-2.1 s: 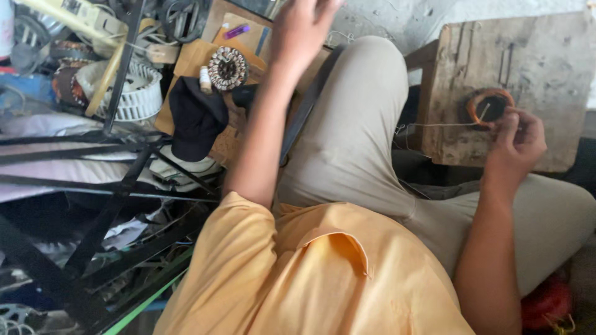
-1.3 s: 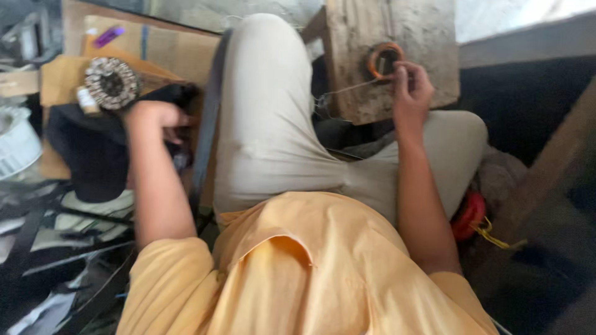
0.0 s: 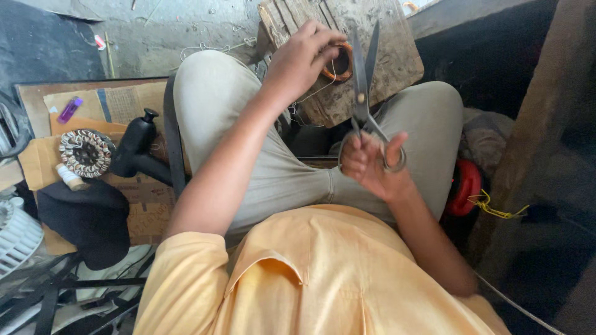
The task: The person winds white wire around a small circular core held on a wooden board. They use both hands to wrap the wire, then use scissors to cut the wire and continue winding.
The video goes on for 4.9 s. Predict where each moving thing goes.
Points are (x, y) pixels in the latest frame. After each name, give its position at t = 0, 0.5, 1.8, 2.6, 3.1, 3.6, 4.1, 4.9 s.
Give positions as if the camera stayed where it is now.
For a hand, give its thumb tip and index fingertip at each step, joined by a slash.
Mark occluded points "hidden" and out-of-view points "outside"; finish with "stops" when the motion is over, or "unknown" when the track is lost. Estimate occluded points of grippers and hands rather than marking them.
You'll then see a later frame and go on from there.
large metal scissors: (362, 102) (349, 129) (340, 126) (338, 124) (339, 123) (338, 124) (332, 134) (285, 19)
left hand: (341, 59)/(345, 47) (330, 67)/(327, 62) (332, 71)/(325, 67) (328, 72)/(323, 69) (327, 72)/(322, 69) (325, 73)/(320, 71) outside outside/(295, 4)
right hand: (399, 139)/(358, 149) (395, 146)/(359, 172) (368, 146)/(345, 168) (364, 144)/(349, 167) (369, 141)/(350, 165) (365, 141)/(350, 164) (351, 162)/(346, 180) (282, 125)/(277, 99)

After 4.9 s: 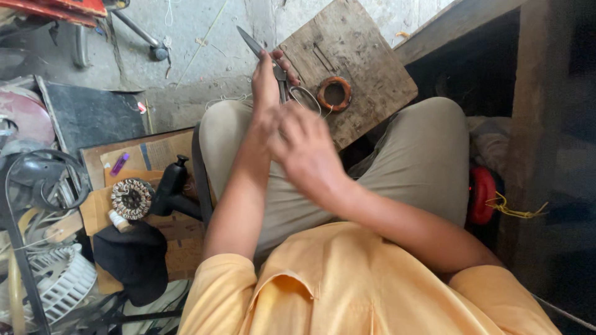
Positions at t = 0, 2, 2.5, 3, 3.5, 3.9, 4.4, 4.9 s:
copper-wound circular core: (334, 94) (334, 94) (334, 94) (334, 94) (331, 96) (325, 87) stops
long white wire: (327, 114) (327, 114) (327, 114) (332, 105) (318, 133) (333, 116) (365, 77) (333, 46)
right hand: (277, 161)/(268, 139) (398, 63)/(387, 67) (380, 68)/(373, 70) (332, 113)/(322, 98) (335, 129)/(333, 119) (339, 134)/(341, 129) (427, 64)/(423, 62) (425, 66)/(429, 57)

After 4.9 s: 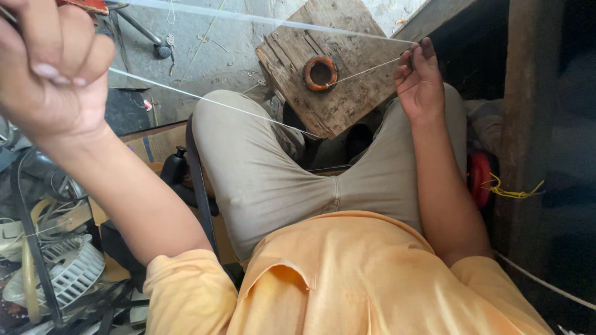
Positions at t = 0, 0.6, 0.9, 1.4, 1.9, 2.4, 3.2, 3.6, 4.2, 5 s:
long white wire: (317, 29) (356, 116) (353, 87) (374, 125) (359, 102) (363, 88) (398, 88) (375, 74) (403, 88) (414, 94)
left hand: (88, 52)/(109, 52) (311, 130)/(317, 134) (291, 110)/(294, 111) (310, 158)/(310, 161) (327, 168)/(325, 174) (309, 86)/(307, 87) (325, 94)/(323, 87) (299, 74)/(301, 76) (322, 103)/(323, 99) (327, 91)/(326, 79)
right hand: (420, 52)/(425, 42) (412, 108)/(408, 115) (434, 67)/(456, 46) (510, 78)/(486, 98) (376, 92)/(382, 72) (428, 59)/(445, 42) (327, 105)/(329, 93) (428, 63)/(430, 82) (324, 103)/(324, 94) (358, 94)/(353, 84)

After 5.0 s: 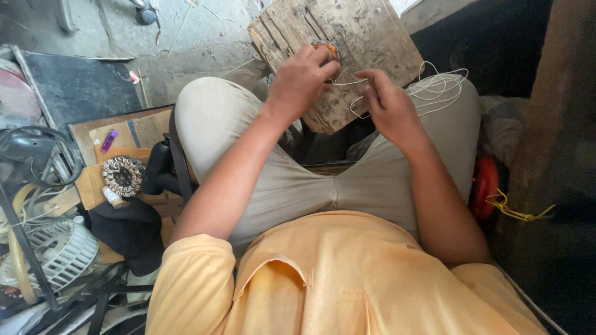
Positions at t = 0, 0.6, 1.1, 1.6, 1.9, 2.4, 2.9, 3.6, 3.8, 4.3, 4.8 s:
long white wire: (428, 91) (429, 93) (432, 97) (431, 96) (429, 92) (426, 91) (426, 87) (427, 85) (426, 85) (419, 87) (350, 119)
left hand: (332, 83)/(331, 71) (332, 69)/(329, 58) (319, 56)/(318, 46) (325, 61)/(328, 52) (330, 67)/(333, 60) (327, 66)/(328, 56) (320, 70)/(326, 65) (326, 58)/(324, 49) (328, 51)/(326, 44) (302, 29)/(310, 26) (111, 104)/(103, 101)
right hand: (366, 88)/(361, 76) (343, 97)/(348, 97) (346, 90)/(346, 89) (345, 89)/(350, 89) (340, 93)/(348, 95) (341, 90)/(345, 91) (335, 85)/(344, 81) (337, 82)/(347, 68) (342, 76)/(341, 62) (336, 72)/(334, 74) (348, 159)/(345, 154)

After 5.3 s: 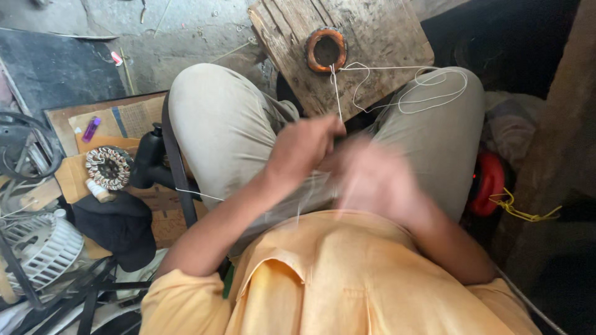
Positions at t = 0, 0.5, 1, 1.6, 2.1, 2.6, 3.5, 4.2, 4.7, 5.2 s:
long white wire: (354, 93) (351, 118) (364, 137) (354, 135) (359, 135) (351, 148) (337, 75) (353, 86) (351, 84) (350, 91)
left hand: (336, 136)/(339, 137) (329, 98)/(347, 102) (371, 236)/(378, 231) (361, 211)/(364, 208) (346, 106)/(358, 107) (350, 128)/(350, 124) (329, 68)/(328, 56) (322, 66)/(326, 66) (325, 68)/(326, 57) (334, 71)/(328, 65)
right hand: (335, 186)/(330, 174) (373, 249)/(362, 249) (352, 97)/(337, 102) (374, 103)/(348, 105) (395, 234)/(389, 232) (344, 88)/(340, 97) (354, 67)/(352, 81) (332, 4)/(340, 20) outside/(369, 8) (373, 56)/(364, 72)

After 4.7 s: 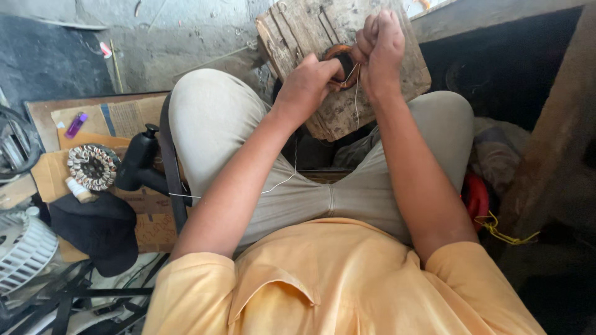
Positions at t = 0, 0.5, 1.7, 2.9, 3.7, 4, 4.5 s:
copper-wound circular core: (341, 66) (343, 72) (343, 74) (343, 71) (348, 75) (350, 77) (351, 72)
long white wire: (357, 100) (356, 108) (360, 104) (396, 49) (391, 68) (393, 69) (403, 68)
left hand: (333, 83)/(336, 73) (341, 87)/(337, 80) (332, 84)/(335, 82) (351, 79)/(341, 77) (351, 82)/(347, 76) (350, 85)/(347, 78) (355, 80)/(347, 76)
right hand: (386, 9)/(381, 30) (382, 77)/(372, 91) (380, 17)/(377, 36) (456, 12)/(464, 17) (285, 187)/(286, 172) (277, 196)/(278, 187) (431, 81)/(434, 78)

